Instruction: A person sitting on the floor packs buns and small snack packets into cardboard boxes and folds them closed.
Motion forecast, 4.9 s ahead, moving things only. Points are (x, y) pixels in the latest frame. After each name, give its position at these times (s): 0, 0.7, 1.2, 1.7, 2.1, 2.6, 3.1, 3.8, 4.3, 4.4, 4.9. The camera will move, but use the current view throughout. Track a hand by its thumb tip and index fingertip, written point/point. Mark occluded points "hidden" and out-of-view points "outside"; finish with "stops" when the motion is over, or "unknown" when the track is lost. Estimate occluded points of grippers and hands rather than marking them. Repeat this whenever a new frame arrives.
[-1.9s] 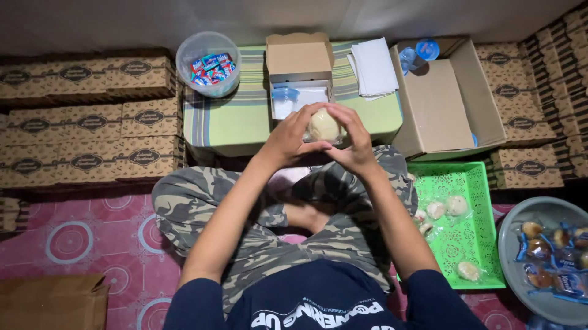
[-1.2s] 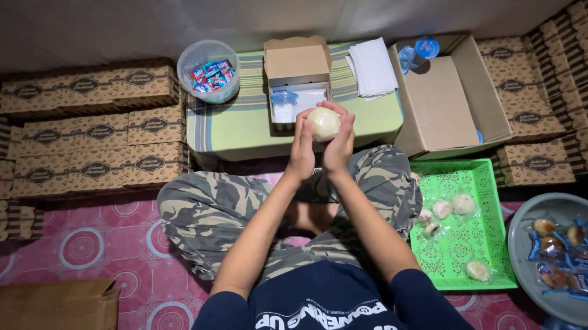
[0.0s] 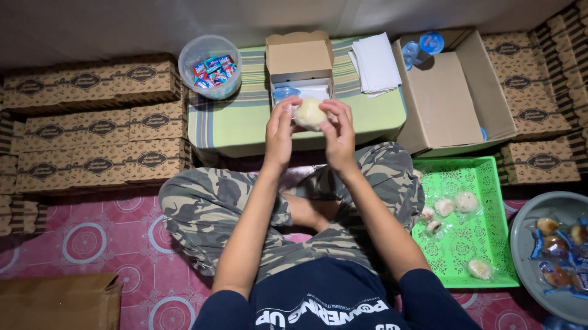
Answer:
round white wrapped bun: (311, 114) (313, 116) (327, 117) (319, 131) (315, 114) (313, 95) (312, 107) stops
left hand: (289, 105)/(301, 100) (293, 113)/(305, 92) (325, 136)/(311, 106) (322, 154)/(319, 114) (313, 134)/(314, 98) (302, 107)/(304, 92) (295, 106)/(298, 99) (271, 102)/(268, 91) (276, 103)/(272, 94) stops
right hand: (321, 119)/(320, 104) (330, 125)/(328, 102) (353, 98)/(325, 96) (333, 101)/(321, 111) (320, 132)/(317, 96) (318, 109)/(318, 83) (321, 118)/(321, 96) (325, 90)/(325, 82) (340, 92)/(338, 90) (339, 94)/(335, 93) (339, 95)/(334, 94)

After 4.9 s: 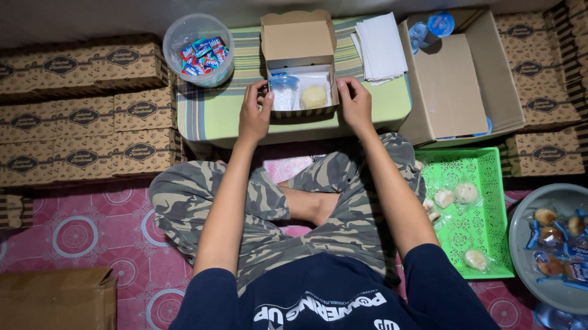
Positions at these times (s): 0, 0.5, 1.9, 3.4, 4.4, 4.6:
left hand: (272, 93)/(268, 83) (272, 93)/(269, 84) (271, 93)/(267, 85) (267, 92)/(265, 114) (265, 97)/(266, 107) (261, 102)/(261, 101)
right hand: (340, 82)/(336, 81) (340, 82)/(335, 82) (338, 85)/(335, 83) (340, 86)/(336, 83) (392, 96)/(389, 94) (485, 134)/(480, 133)

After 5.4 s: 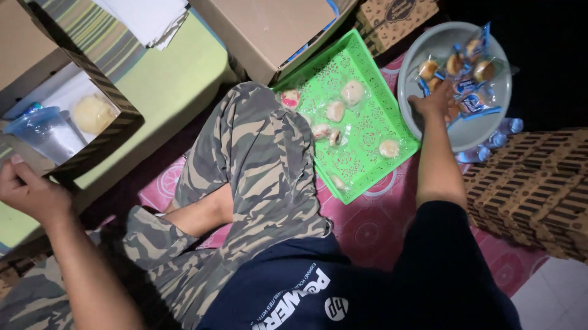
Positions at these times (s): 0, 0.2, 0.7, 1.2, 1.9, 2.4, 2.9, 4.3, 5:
blue vanilla cake packet: (439, 86) (437, 83) (433, 41) (117, 92) (15, 189) (18, 171) (16, 97) (53, 101) (72, 89)
left hand: (12, 159)/(33, 162) (13, 155)/(32, 174) (25, 162)/(39, 165) (10, 182)/(23, 182) (33, 198)/(13, 198) (3, 180)/(10, 178) outside/(1, 113) (53, 118)/(40, 98) (71, 105)/(54, 90)
right hand: (412, 99)/(448, 78) (423, 97)/(453, 73) (449, 56)/(459, 50) (173, 92)/(158, 88) (80, 172)/(78, 158) (59, 139)/(68, 132) (58, 70)/(56, 68) (78, 87)/(57, 79) (94, 81)/(90, 70)

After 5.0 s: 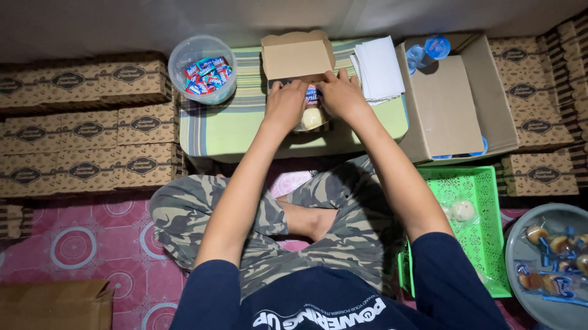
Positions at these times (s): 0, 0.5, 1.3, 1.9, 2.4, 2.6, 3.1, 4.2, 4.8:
patterned cardboard snack box: (300, 94) (299, 96) (303, 101) (302, 108) (301, 110) (302, 110) (301, 111) (302, 111) (255, 143)
left hand: (304, 102)/(305, 89) (280, 105)/(266, 88) (270, 93)/(268, 72) (273, 135)/(271, 107) (274, 138)/(270, 112) (275, 138)/(271, 113) (274, 134)/(270, 117) (276, 118)/(262, 103) (242, 158)/(225, 151)
right hand: (323, 97)/(324, 90) (315, 124)/(317, 109) (339, 85)/(337, 69) (330, 136)/(333, 111) (334, 131)/(334, 113) (333, 132)/(333, 115) (330, 133)/(333, 120) (322, 112)/(333, 98) (284, 162)/(306, 145)

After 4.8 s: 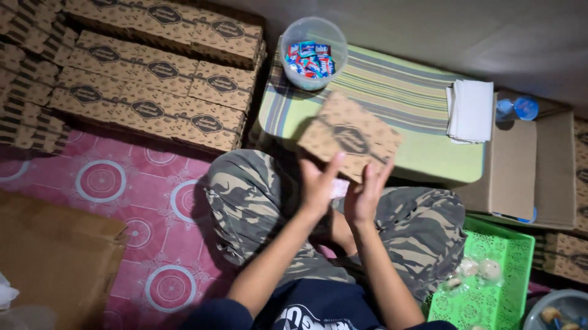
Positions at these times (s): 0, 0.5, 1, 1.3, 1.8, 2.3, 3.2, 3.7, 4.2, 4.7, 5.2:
patterned cardboard snack box: (350, 139) (152, 80) (133, 70) (109, 45) (91, 37) (88, 33) hidden hidden hidden hidden hidden
left hand: (346, 153)/(320, 136) (147, 87)/(122, 104) (165, 93)/(144, 75) (132, 71)/(122, 54) (114, 63)/(102, 45) (111, 64)/(98, 43) (375, 128)/(375, 106) (379, 125)/(372, 99) stops
right hand: (372, 168)/(395, 158) (370, 125)/(387, 108) (386, 116)/(395, 112) (388, 118)/(394, 112) (391, 118)/(396, 112) (391, 117)/(397, 111) (395, 117)/(399, 113) (394, 118)/(398, 113) (480, 153)/(472, 144) outside outside

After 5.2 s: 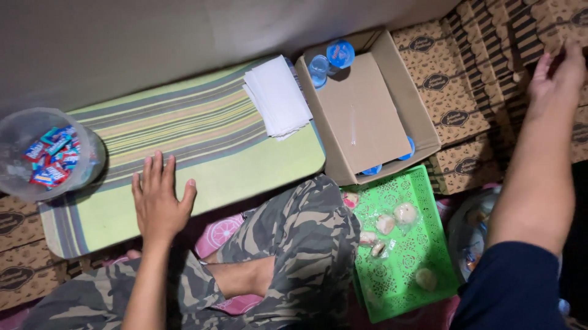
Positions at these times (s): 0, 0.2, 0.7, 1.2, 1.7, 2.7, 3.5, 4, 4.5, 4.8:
patterned cardboard snack box: (562, 25) (571, 23) (250, 166) (190, 165) (184, 181) (170, 190) stops
white paper napkin: (278, 96) (278, 96) (278, 96) (278, 96) (278, 96) (280, 97) (288, 92) (281, 147) (243, 189) (219, 195)
left hand: (192, 183)/(169, 158) (195, 184)/(172, 160) (163, 185)/(144, 163) (154, 195)/(135, 168) (131, 204)/(118, 171) (166, 200)/(138, 166) (159, 205)/(131, 168) (210, 228)/(188, 215) (218, 241)/(206, 213) (207, 227)/(205, 224)
right hand: (577, 41)/(569, 39) (574, 56)/(567, 50) (272, 200)/(274, 201) (234, 191)/(251, 164) (226, 169)/(218, 151) (292, 112)/(297, 106) (303, 106)/(301, 104) (338, 146)/(315, 126) (288, 189)/(284, 192) (245, 201)/(244, 190)

